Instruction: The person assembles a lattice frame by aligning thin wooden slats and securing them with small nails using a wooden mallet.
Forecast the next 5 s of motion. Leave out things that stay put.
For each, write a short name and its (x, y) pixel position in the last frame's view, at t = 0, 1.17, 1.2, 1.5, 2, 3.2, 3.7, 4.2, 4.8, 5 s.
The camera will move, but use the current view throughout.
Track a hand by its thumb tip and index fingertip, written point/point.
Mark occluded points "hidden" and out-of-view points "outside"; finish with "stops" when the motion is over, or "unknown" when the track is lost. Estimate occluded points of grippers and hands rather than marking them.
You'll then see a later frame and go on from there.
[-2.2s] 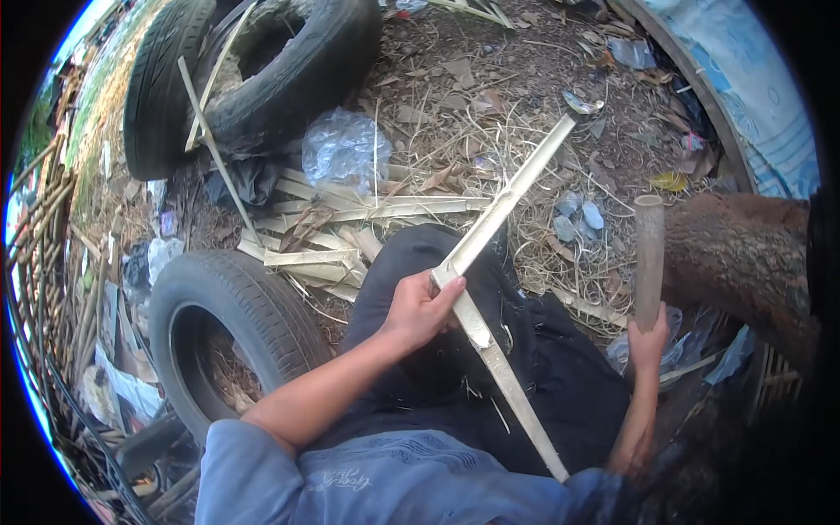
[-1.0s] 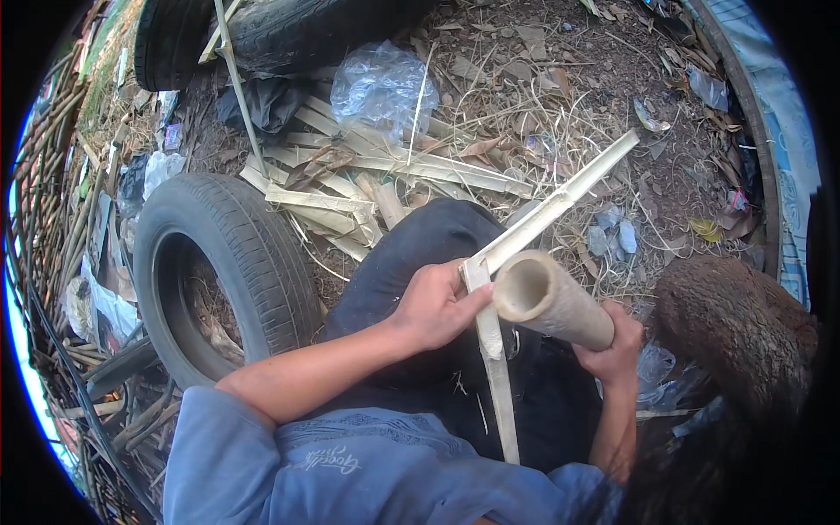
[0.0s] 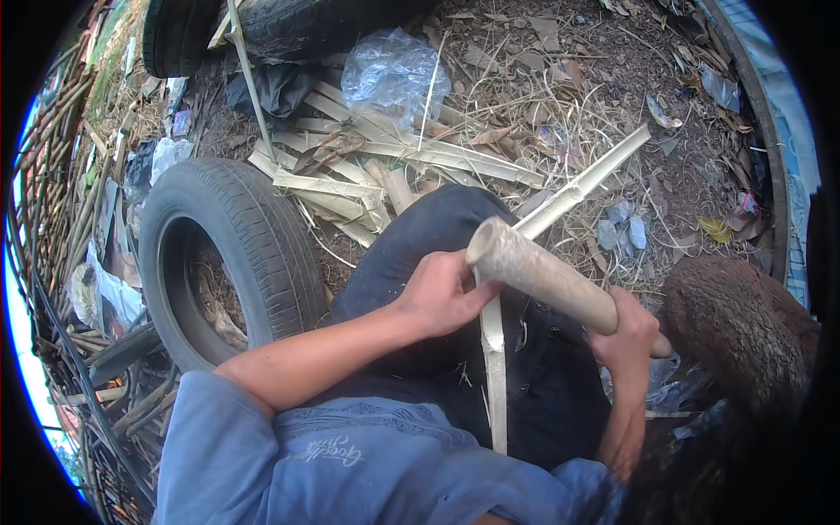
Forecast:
L-shaped frame of two joined bamboo slats: (491, 312) (504, 249) (511, 243) (521, 166) (456, 169) (492, 183) (511, 161) (512, 168) (563, 145) (549, 147)
thick bamboo tube mallet: (554, 283) (633, 324) (637, 331) (649, 332) stops
left hand: (500, 287)/(490, 277) (528, 273)/(521, 267) (531, 265)/(524, 260) (525, 178)/(524, 183) (428, 115)/(433, 125) (532, 131)/(533, 134) (527, 112)/(528, 114) (514, 112)/(510, 120) (531, 125)/(548, 122) (549, 170)/(555, 139)
right hand: (592, 318)/(609, 295) (618, 371)/(642, 357) (609, 371)/(637, 354) (458, 430)/(492, 382) (578, 384)/(595, 367) (615, 353)/(636, 346) (611, 341)/(630, 334) (609, 334)/(627, 330) (623, 332)/(634, 328) (623, 331)/(633, 326)

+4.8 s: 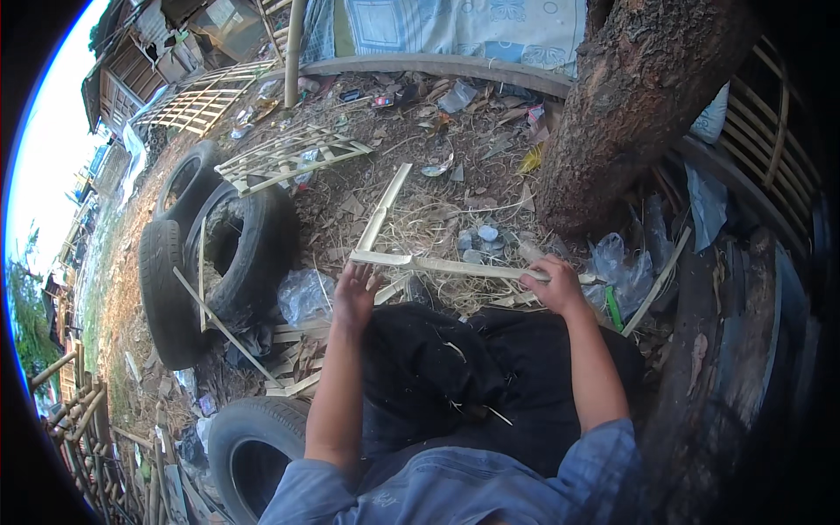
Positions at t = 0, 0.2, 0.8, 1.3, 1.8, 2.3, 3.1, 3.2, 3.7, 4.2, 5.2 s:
L-shaped frame of two joined bamboo slats: (362, 256) (360, 263) (362, 268) (363, 270) (353, 276) (353, 276) (341, 277) (341, 278) (340, 275) (329, 283) (334, 275)
left hand: (346, 263)/(359, 254) (371, 271)/(370, 257) (377, 271)/(375, 252) (376, 273)/(376, 253) (366, 278)/(373, 251) (364, 280)/(376, 253) (347, 282)/(356, 255) (349, 282)/(356, 255) (348, 273)/(352, 257) (333, 279)/(339, 266) (339, 272)/(346, 264)
right hand: (520, 280)/(532, 270) (519, 280)/(530, 270) (515, 291)/(525, 279) (514, 307)/(524, 291) (518, 298)/(529, 282) (519, 293)/(532, 276) (520, 291)/(529, 272) (525, 288)/(531, 267) (531, 284)/(534, 265) (523, 290)/(523, 274) (548, 262)/(567, 237)

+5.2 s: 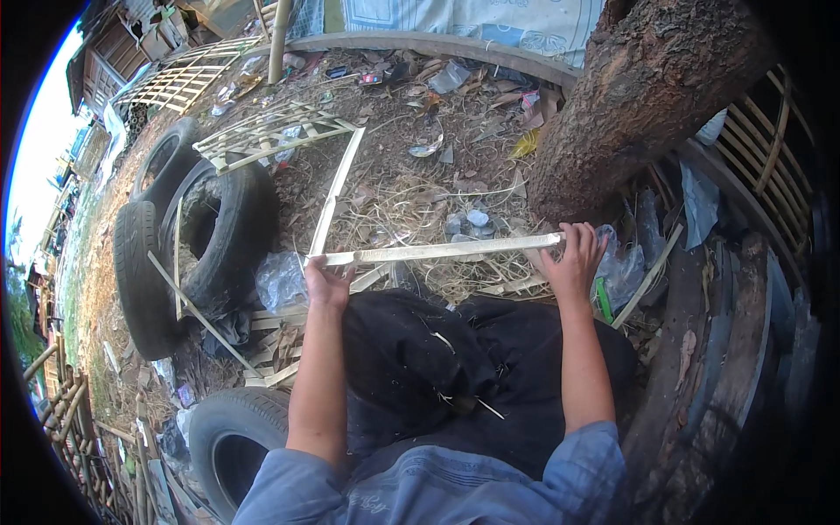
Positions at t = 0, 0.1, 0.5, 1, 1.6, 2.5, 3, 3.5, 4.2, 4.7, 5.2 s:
L-shaped frame of two joined bamboo slats: (316, 259) (317, 259) (311, 259) (311, 258) (333, 250) (333, 251) (304, 261) (313, 234) (333, 210) (348, 212) (348, 212)
left hand: (321, 255)/(328, 246) (321, 256)/(327, 249) (312, 255)/(318, 242) (311, 254)/(317, 239) (340, 241)/(349, 241) (341, 241)/(350, 243) (303, 252)/(317, 248) (316, 226)/(327, 225) (341, 207)/(346, 211) (352, 236)/(341, 237) (346, 273)/(330, 263)
right hand: (542, 251)/(562, 226) (545, 245)/(575, 218) (548, 245)/(594, 212) (541, 251)/(579, 210) (340, 379)/(338, 331) (467, 324)/(472, 295) (567, 304)/(573, 287) (562, 307)/(567, 291) (567, 306)/(569, 295) (571, 308)/(574, 295) (558, 315)/(559, 295)

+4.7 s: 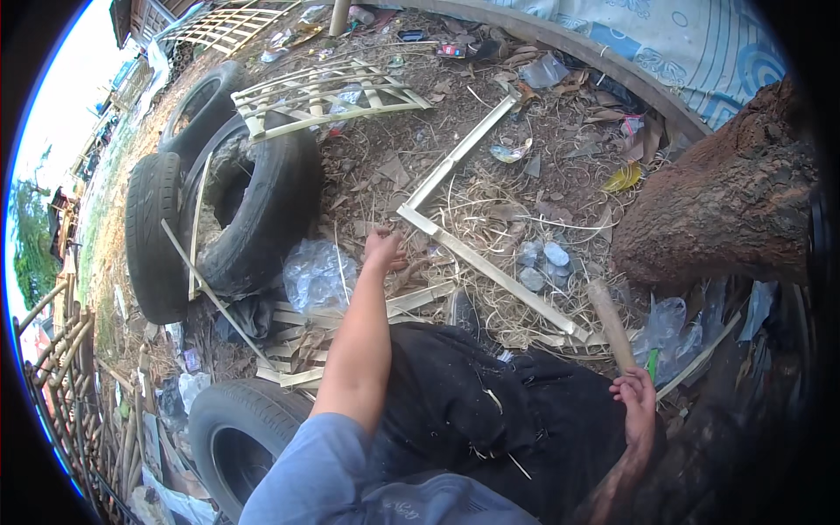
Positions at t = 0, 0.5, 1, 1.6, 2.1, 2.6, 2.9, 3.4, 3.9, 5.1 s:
single straight bamboo slat: (210, 295) (210, 295) (210, 295) (210, 295) (210, 295) (212, 303) (224, 308) (221, 316) (521, 304) (480, 210)
left hand: (401, 236)/(388, 231) (391, 291)/(374, 275) (350, 356)/(341, 339) (342, 364)/(339, 349) (328, 353)/(314, 340) (265, 338)/(254, 342) (276, 328)/(273, 334) (310, 356)/(316, 354) (466, 395)/(464, 391) (557, 274)/(539, 268)
right hand: (621, 385)/(627, 369) (607, 389)/(614, 367) (600, 386)/(608, 365) (603, 380)/(612, 361) (610, 375)/(618, 359) (615, 371)/(621, 359) (615, 372)/(621, 359) (597, 390)/(605, 374) (577, 405)/(589, 386) (585, 322)/(580, 323)

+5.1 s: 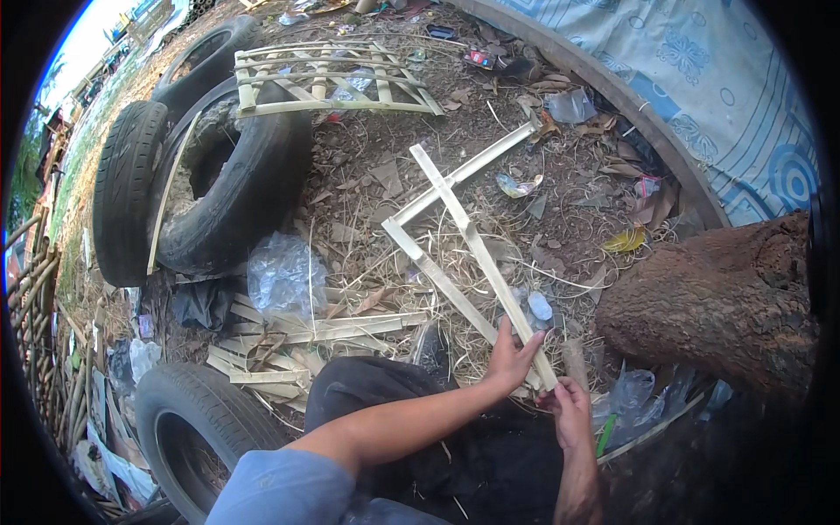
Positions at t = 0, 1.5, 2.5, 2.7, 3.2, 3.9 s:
single straight bamboo slat: (484, 260) (524, 292) (500, 279) (493, 274) (498, 276) (499, 278)
left hand: (542, 332)/(524, 319) (524, 420)/(523, 392) (524, 430)/(528, 405) (524, 435)/(532, 408) (523, 430)/(528, 404) (520, 429)/(525, 404)
right hand: (557, 384)/(552, 383) (564, 381)/(576, 377) (574, 381)/(586, 368) (573, 377)/(586, 362) (563, 370)/(577, 355) (559, 374)/(570, 364)

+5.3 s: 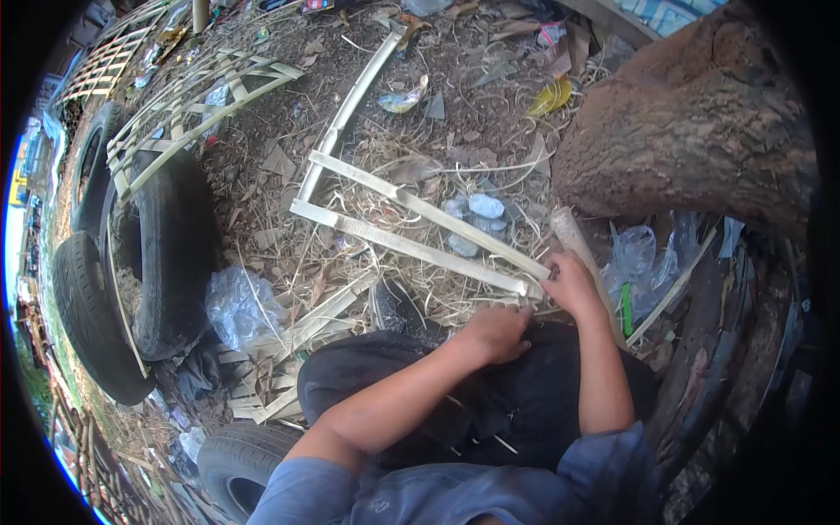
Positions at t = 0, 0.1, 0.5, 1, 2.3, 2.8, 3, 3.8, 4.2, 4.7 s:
single straight bamboo slat: (430, 213) (428, 211) (427, 203) (420, 205) (433, 197) stops
right hand: (540, 288)/(549, 275) (541, 276)/(546, 262) (547, 273)/(550, 252) (536, 285)/(545, 274) (556, 263)/(557, 243) stops

